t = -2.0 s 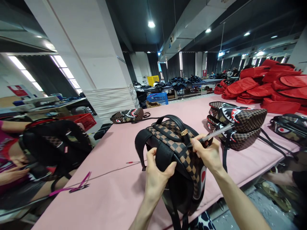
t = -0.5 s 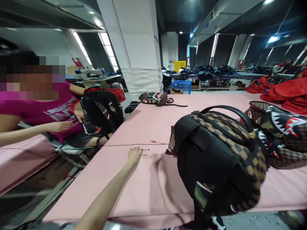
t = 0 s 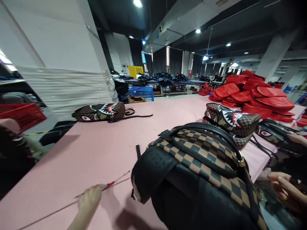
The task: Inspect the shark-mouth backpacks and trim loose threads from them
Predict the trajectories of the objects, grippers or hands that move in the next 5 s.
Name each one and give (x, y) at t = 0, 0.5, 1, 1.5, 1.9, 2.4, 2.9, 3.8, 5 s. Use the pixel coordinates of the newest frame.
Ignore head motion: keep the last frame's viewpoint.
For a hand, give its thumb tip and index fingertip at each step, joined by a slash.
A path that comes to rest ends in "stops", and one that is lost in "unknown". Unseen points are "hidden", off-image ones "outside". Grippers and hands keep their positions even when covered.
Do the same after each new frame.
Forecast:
checkered shark-mouth backpack: (197, 182) (186, 179) (206, 182) (210, 183) (231, 187) (253, 221) (246, 229) (201, 206) (196, 197)

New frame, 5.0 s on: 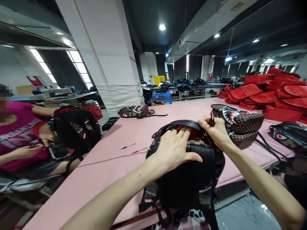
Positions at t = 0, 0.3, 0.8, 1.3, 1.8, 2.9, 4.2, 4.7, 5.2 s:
checkered shark-mouth backpack: (185, 167) (190, 168) (190, 169) (188, 173) (188, 173) (188, 160) (191, 164) (191, 165) (184, 195)
black thread snips: (212, 119) (201, 120) (186, 121) (193, 123) (204, 121) (230, 118) (224, 157) (228, 159) (198, 144)
left hand: (203, 158)/(189, 132) (210, 168)/(199, 141) (167, 124)/(168, 128) (181, 129)/(175, 138) (185, 130)/(185, 130) (195, 140)/(183, 148) (187, 170)/(186, 169) (185, 180)/(186, 176) (173, 145)/(177, 147)
right hand: (198, 121)/(201, 128) (194, 127)/(188, 124) (178, 128)/(181, 133) (190, 134)/(191, 135) (198, 131)/(201, 133) (213, 120)/(210, 130) (207, 158)/(211, 163) (211, 164)/(210, 162) (189, 144)/(191, 146)

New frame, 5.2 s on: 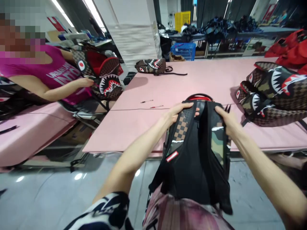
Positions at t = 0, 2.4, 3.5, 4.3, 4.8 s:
checkered shark-mouth backpack: (198, 153) (192, 146) (197, 133) (196, 124) (198, 124)
left hand: (194, 106)/(198, 109) (176, 151)/(187, 152) (178, 106)/(177, 108) (198, 95)/(200, 90) (214, 95)/(211, 98)
right hand: (215, 108)/(216, 110) (212, 152)/(210, 155) (218, 111)/(219, 115) (219, 108)/(217, 107) (222, 112)/(224, 113)

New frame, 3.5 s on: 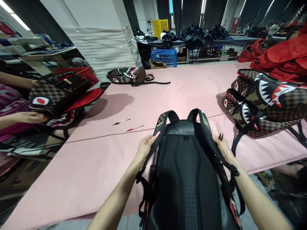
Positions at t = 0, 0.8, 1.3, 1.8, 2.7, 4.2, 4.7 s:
checkered shark-mouth backpack: (187, 176) (185, 154) (188, 151) (190, 157) (189, 180) (183, 174) (179, 179)
black thread snips: (221, 137) (219, 129) (224, 132) (230, 135) hidden hidden (217, 158)
left hand: (157, 137)/(157, 137) (183, 113)/(184, 106) (202, 109)/(199, 113) (203, 111)/(197, 113) (207, 121)/(202, 126) (158, 122)/(158, 124) unknown
right hand: (211, 136)/(212, 139) (210, 128)/(208, 125) (214, 131)/(217, 133) (222, 134)/(219, 136) (233, 160)/(229, 166) unknown

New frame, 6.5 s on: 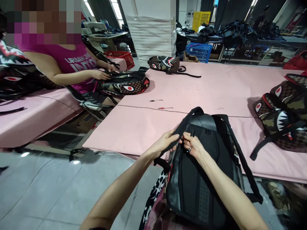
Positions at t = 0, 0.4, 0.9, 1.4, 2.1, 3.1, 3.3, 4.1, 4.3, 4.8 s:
checkered shark-mouth backpack: (204, 166) (205, 165) (207, 164) (208, 164) (209, 170) (214, 168) (212, 166) (206, 161) (205, 158) (204, 150)
black thread snips: (189, 146) (202, 145) (215, 145) (213, 159) (216, 176) (217, 173) (215, 158) (212, 146) (212, 146) (215, 141)
left hand: (179, 135)/(178, 134) (177, 138)/(181, 132) (203, 129)/(199, 129) (208, 133)/(200, 133) (205, 145)/(200, 148) (216, 121)/(212, 125) (209, 116)/(205, 120) (192, 117)/(189, 120) (194, 114)/(192, 118) (191, 106)/(190, 112)
right hand: (182, 133)/(184, 136) (211, 130)/(210, 129) (217, 144)/(215, 142) (221, 155)/(215, 156) (219, 164)/(215, 163) (222, 162)/(215, 162) (221, 154)/(215, 154) (218, 145)/(212, 144) (218, 145)/(212, 144) (216, 140)/(214, 143)

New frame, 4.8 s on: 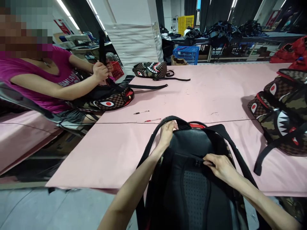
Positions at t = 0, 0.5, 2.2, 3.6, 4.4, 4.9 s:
checkered shark-mouth backpack: (194, 182) (194, 180) (196, 201) (195, 205) (196, 200) (196, 195)
black thread snips: (208, 164) (203, 167) hidden (219, 190) (213, 155) hidden
left hand: (174, 121)/(174, 128) (182, 129)/(179, 130) outside (199, 166)/(201, 170) (195, 160)/(198, 156) (195, 162)/(196, 159)
right hand: (210, 163)/(208, 167) (211, 168)/(204, 170) (193, 169)/(196, 168) (215, 180)/(213, 184) (216, 158)/(214, 152) (204, 159)/(205, 161)

